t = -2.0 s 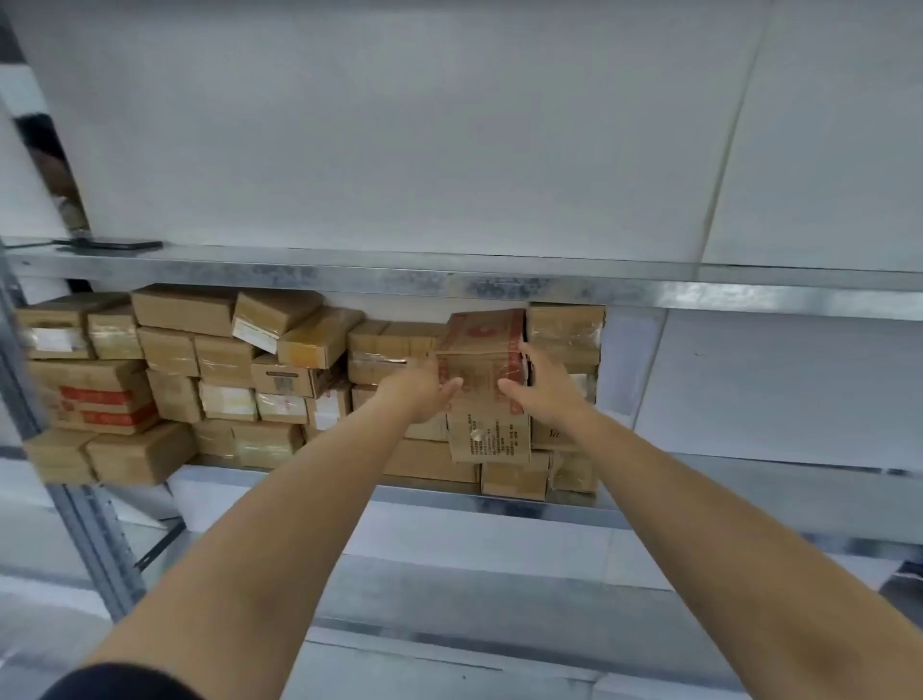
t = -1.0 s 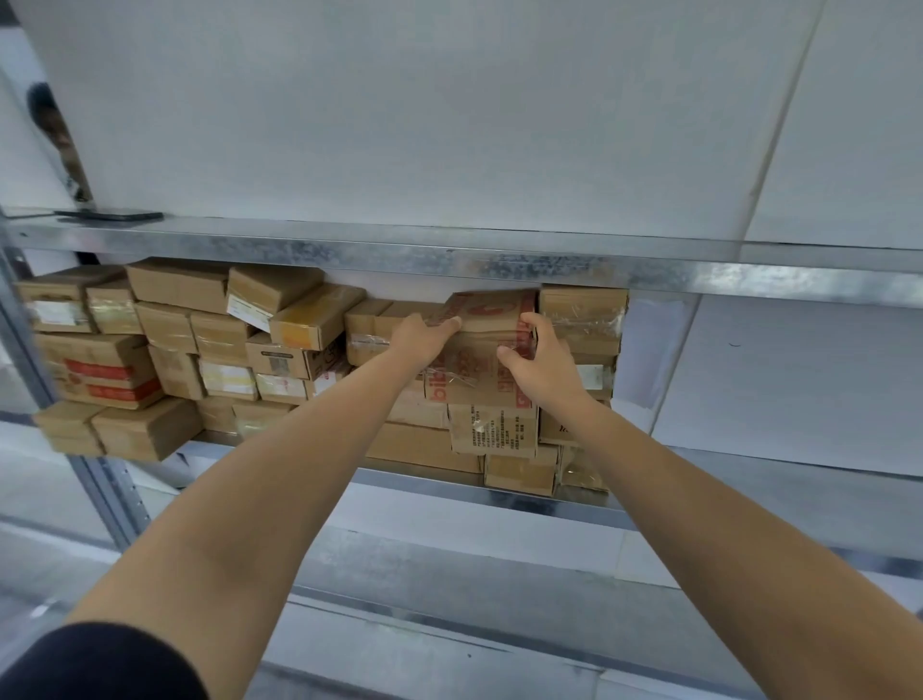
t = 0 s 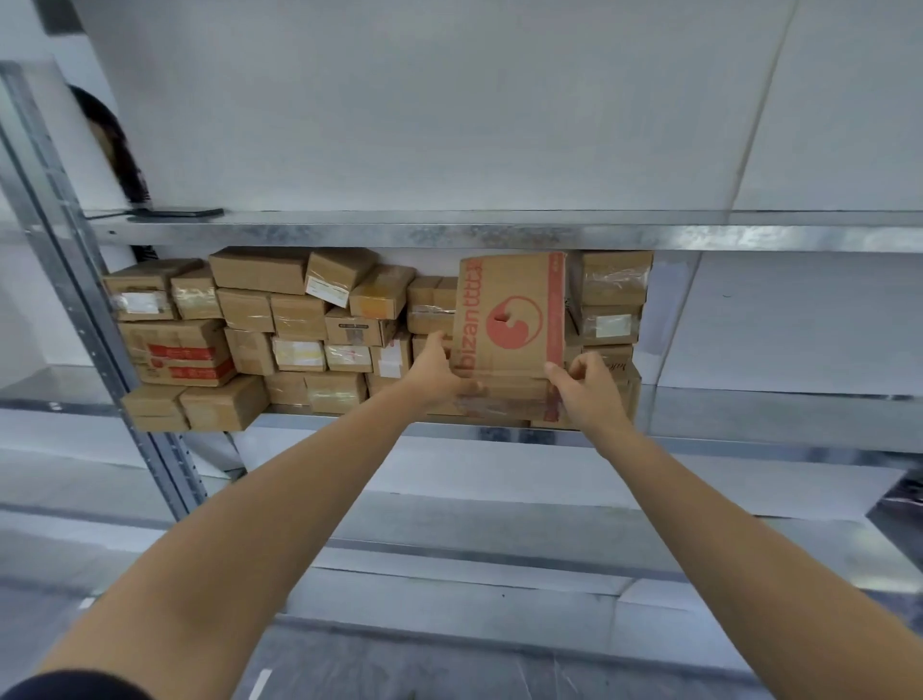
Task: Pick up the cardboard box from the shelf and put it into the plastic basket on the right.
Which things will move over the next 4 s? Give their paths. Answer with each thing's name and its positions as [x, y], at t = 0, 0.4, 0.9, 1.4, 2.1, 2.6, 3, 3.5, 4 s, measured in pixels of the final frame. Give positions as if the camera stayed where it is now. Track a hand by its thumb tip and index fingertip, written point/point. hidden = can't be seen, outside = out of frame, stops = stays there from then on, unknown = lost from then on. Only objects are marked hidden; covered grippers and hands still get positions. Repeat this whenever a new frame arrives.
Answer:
cardboard box with red print: [509, 335] [511, 369] [527, 381] [534, 409] [646, 458] [711, 504] [697, 469] [701, 398] [783, 410]
left hand: [485, 391]/[457, 342] [456, 351]/[477, 366] [441, 351]/[478, 381] [463, 363]/[484, 390] [578, 423]/[538, 356] [631, 552]/[697, 394] [639, 522]/[668, 384] [709, 468]/[624, 343] [744, 464]/[706, 374]
right hand: [545, 362]/[565, 375] [595, 357]/[557, 364] [608, 360]/[571, 397] [600, 353]/[552, 389] [725, 439]/[697, 434] [786, 436]/[740, 431] [754, 358]/[726, 380] [708, 420]/[855, 391] [857, 379]/outside

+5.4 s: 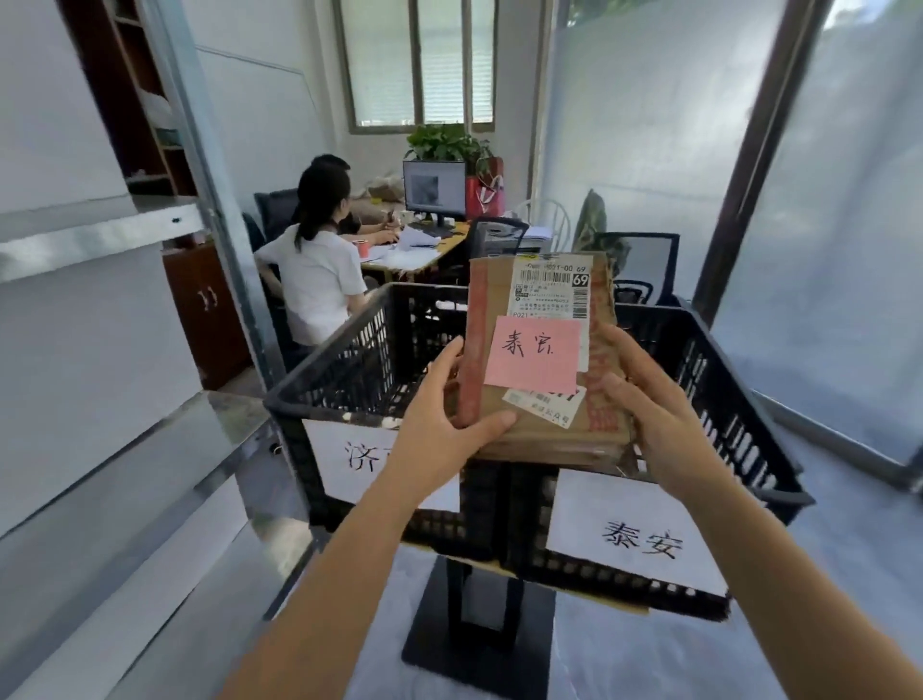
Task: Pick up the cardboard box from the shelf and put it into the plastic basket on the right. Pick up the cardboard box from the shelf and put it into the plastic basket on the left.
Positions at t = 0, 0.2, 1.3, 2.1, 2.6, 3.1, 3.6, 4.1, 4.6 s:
cardboard box with red print: [542, 361] [574, 341] [565, 383] [559, 402] [565, 390] [557, 397] stops
left hand: [515, 407]/[463, 331] [543, 371]/[518, 307] [560, 364]/[544, 334] [559, 364]/[542, 335] [555, 360]/[542, 336] [491, 374]/[472, 340] [338, 436]/[295, 394] outside unknown
right hand: [601, 379]/[592, 325] [609, 358]/[617, 317] [584, 387]/[584, 376] [564, 424]/[579, 391] [576, 398]/[585, 359] [501, 397]/[521, 342] [366, 446]/[372, 369] outside unknown

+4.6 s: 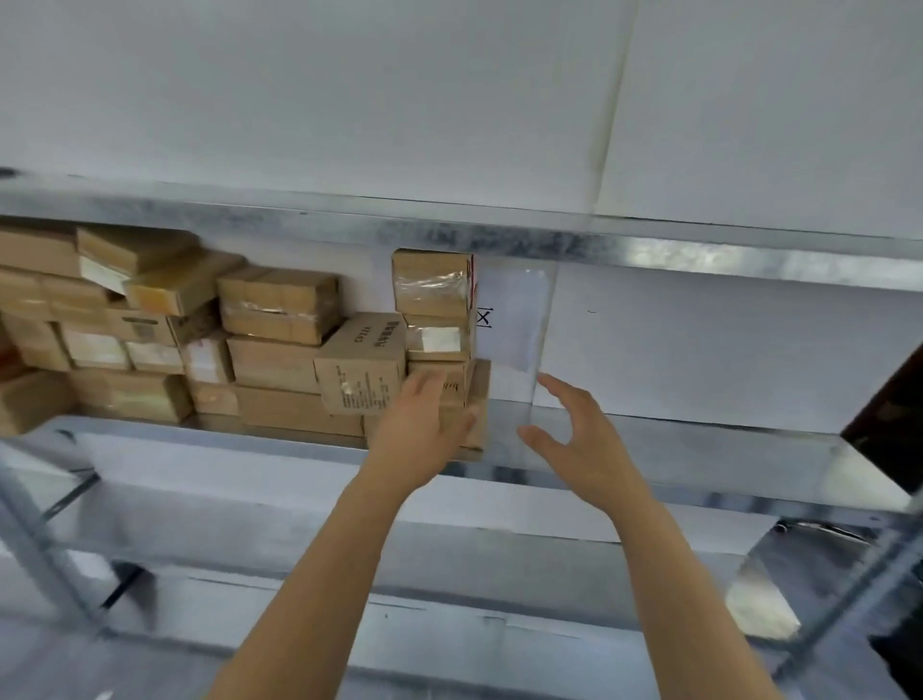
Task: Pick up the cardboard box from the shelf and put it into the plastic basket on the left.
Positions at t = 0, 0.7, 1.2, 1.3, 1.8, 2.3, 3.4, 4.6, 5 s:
small taped cardboard box with pink note: [433, 284] [429, 283] [415, 283] [407, 285] [383, 300] [442, 325] outside outside outside
left hand: [474, 401]/[454, 363] [431, 284]/[413, 264] [410, 284]/[399, 261] [400, 288]/[389, 260] [350, 302]/[348, 297] [401, 352]/[407, 315] outside outside outside
right hand: [520, 419]/[534, 366] [434, 293]/[447, 271] [425, 302]/[430, 273] [420, 307]/[428, 275] [415, 340]/[422, 304] [482, 359]/[495, 328] outside outside outside

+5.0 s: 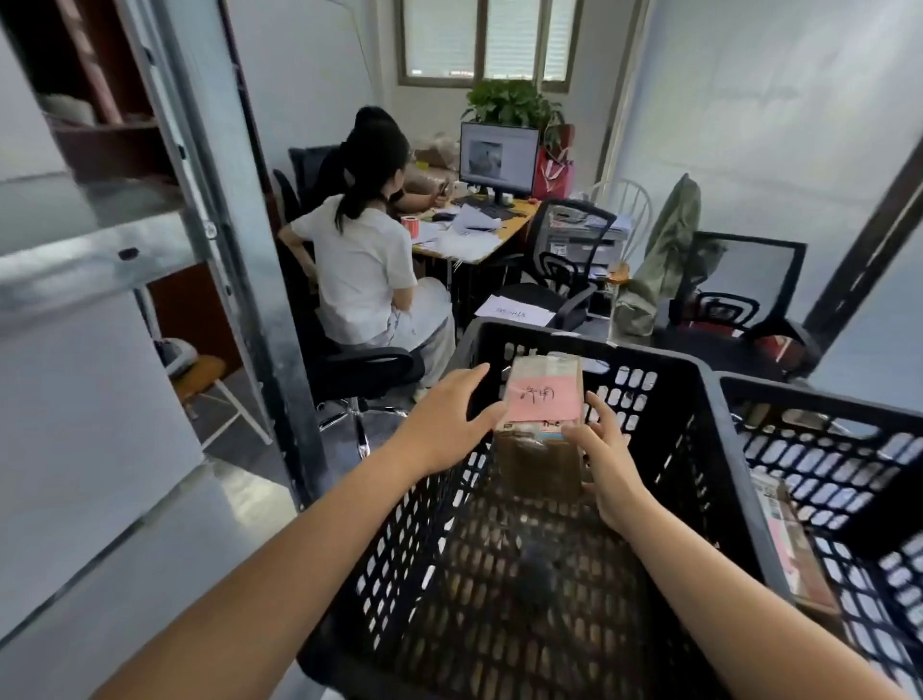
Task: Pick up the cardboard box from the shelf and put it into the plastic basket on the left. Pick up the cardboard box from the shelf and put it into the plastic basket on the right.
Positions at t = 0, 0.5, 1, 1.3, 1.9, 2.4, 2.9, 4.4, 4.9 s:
small taped cardboard box with pink note: [541, 423] [504, 439] [494, 429] [492, 433] [497, 434] [494, 445] [494, 445] hidden hidden
left hand: [506, 398]/[488, 355] [489, 424]/[480, 380] [490, 426]/[487, 387] [490, 434]/[489, 389] [489, 438]/[481, 389] [469, 510]/[453, 440] outside/[263, 653] unknown
right hand: [562, 424]/[582, 391] [513, 432]/[530, 412] [497, 439]/[517, 415] [482, 464]/[503, 424] [491, 463]/[522, 410] [468, 512]/[501, 427] outside/[361, 613] unknown

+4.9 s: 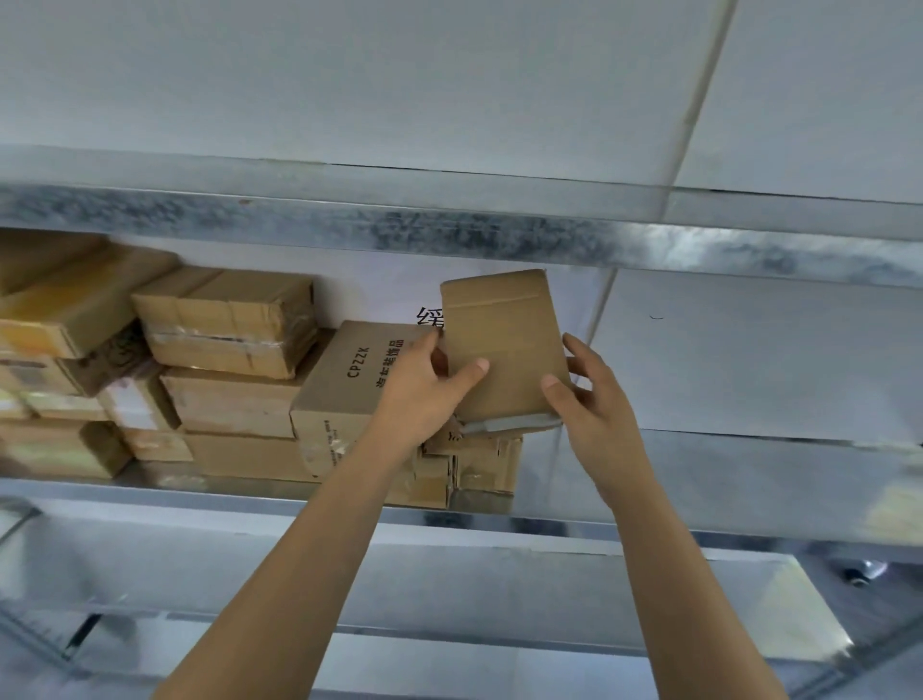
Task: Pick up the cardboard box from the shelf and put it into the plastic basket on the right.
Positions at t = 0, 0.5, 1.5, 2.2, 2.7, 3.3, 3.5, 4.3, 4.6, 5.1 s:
small flat cardboard box marked 1-4: [502, 351] [609, 388] [657, 449] [739, 526] [765, 517] [830, 492] outside hidden hidden hidden
left hand: [485, 353]/[466, 331] [539, 368]/[546, 372] [579, 426]/[577, 437] [659, 576]/[653, 402] [704, 600]/[676, 418] [775, 598]/[717, 423] [834, 595]/[821, 450] outside unknown
right hand: [546, 370]/[561, 326] [686, 401]/[655, 400] [703, 464]/[699, 466] [810, 458]/[782, 476] [841, 426]/[790, 400] [789, 529]/[883, 454] outside outside unknown

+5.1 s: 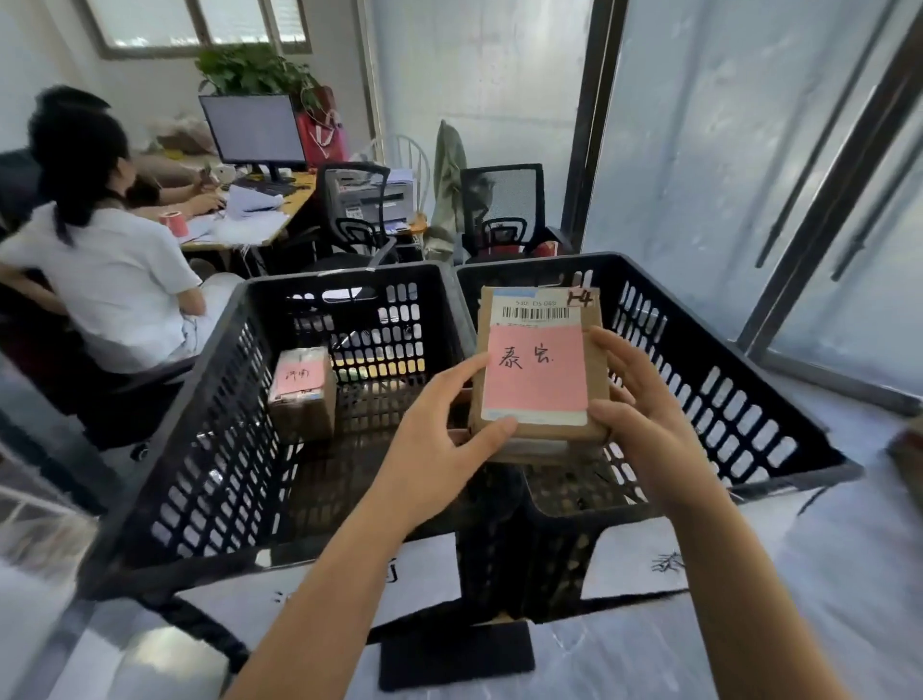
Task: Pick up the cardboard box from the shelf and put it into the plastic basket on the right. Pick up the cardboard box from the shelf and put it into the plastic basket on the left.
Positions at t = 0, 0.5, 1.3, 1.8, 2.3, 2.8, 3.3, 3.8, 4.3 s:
small flat cardboard box marked 1-4: [539, 371] [644, 291] [596, 324] [577, 348] [578, 349] [614, 345] [614, 345] hidden hidden
left hand: [513, 417]/[493, 348] [617, 325]/[581, 269] [588, 360]/[559, 327] [564, 379]/[550, 359] [571, 390]/[553, 368] [578, 352]/[550, 331] [534, 389]/[479, 346] outside unknown
right hand: [593, 410]/[584, 333] [679, 305]/[654, 251] [585, 357]/[585, 316] [583, 382]/[577, 359] [579, 383]/[578, 362] [576, 357]/[563, 339] [563, 389]/[539, 323] outside/[260, 607] unknown

